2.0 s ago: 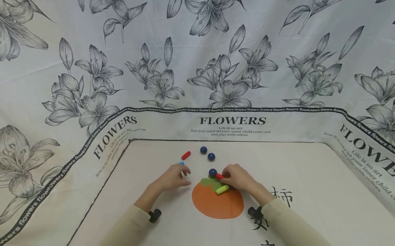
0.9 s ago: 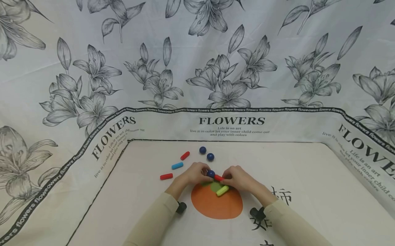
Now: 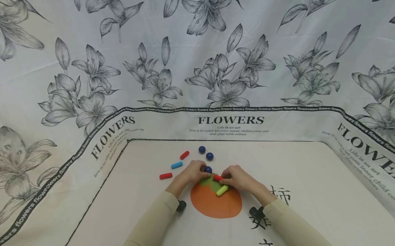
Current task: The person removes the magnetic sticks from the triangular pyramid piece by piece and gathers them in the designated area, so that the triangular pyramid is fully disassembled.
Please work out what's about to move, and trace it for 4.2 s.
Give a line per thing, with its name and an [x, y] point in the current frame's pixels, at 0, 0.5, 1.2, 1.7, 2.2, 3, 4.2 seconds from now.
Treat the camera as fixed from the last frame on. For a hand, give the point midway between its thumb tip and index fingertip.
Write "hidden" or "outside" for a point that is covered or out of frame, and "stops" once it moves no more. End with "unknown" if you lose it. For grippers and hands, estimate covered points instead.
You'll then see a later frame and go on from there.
dark blue magnetic ball: [208, 170] [221, 165] [224, 163] stops
red magnetic stick: [218, 178] [219, 178] [219, 180] [220, 180] [220, 181] [219, 179] [172, 184]
left hand: [216, 172] [227, 167] [222, 170] [223, 180] [225, 182] [224, 181] [178, 187]
right hand: [226, 181] [226, 182] [227, 181] [234, 182] stops

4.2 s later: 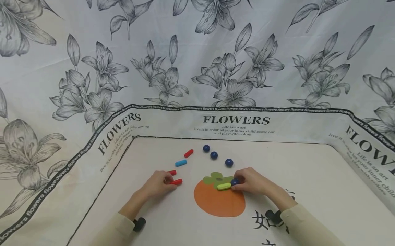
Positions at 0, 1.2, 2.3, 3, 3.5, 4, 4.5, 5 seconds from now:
red magnetic stick: [177, 182] [162, 182] stops
yellow-green magnetic stick: [224, 186] [225, 188] [224, 184] [225, 185] [222, 181] [198, 172] [192, 170] [192, 170]
left hand: [182, 184] [170, 181] [226, 184] [230, 186] [226, 184] [204, 175] [198, 172] [198, 172]

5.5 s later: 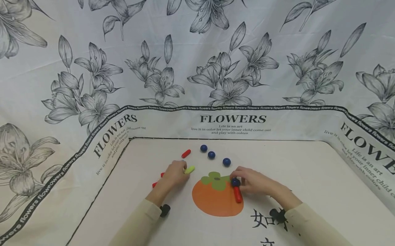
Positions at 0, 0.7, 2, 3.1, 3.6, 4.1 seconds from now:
dark blue magnetic ball: [235, 182] [236, 181] [235, 179] [235, 179] [235, 179] [238, 167]
red magnetic stick: [238, 195] [228, 188] [226, 182] [210, 181] [193, 180] [191, 182]
left hand: [194, 172] [209, 180] [231, 185] [215, 184] [199, 184] [196, 185]
right hand: [240, 184] [238, 182] [238, 180] [238, 180] [237, 180] [241, 168]

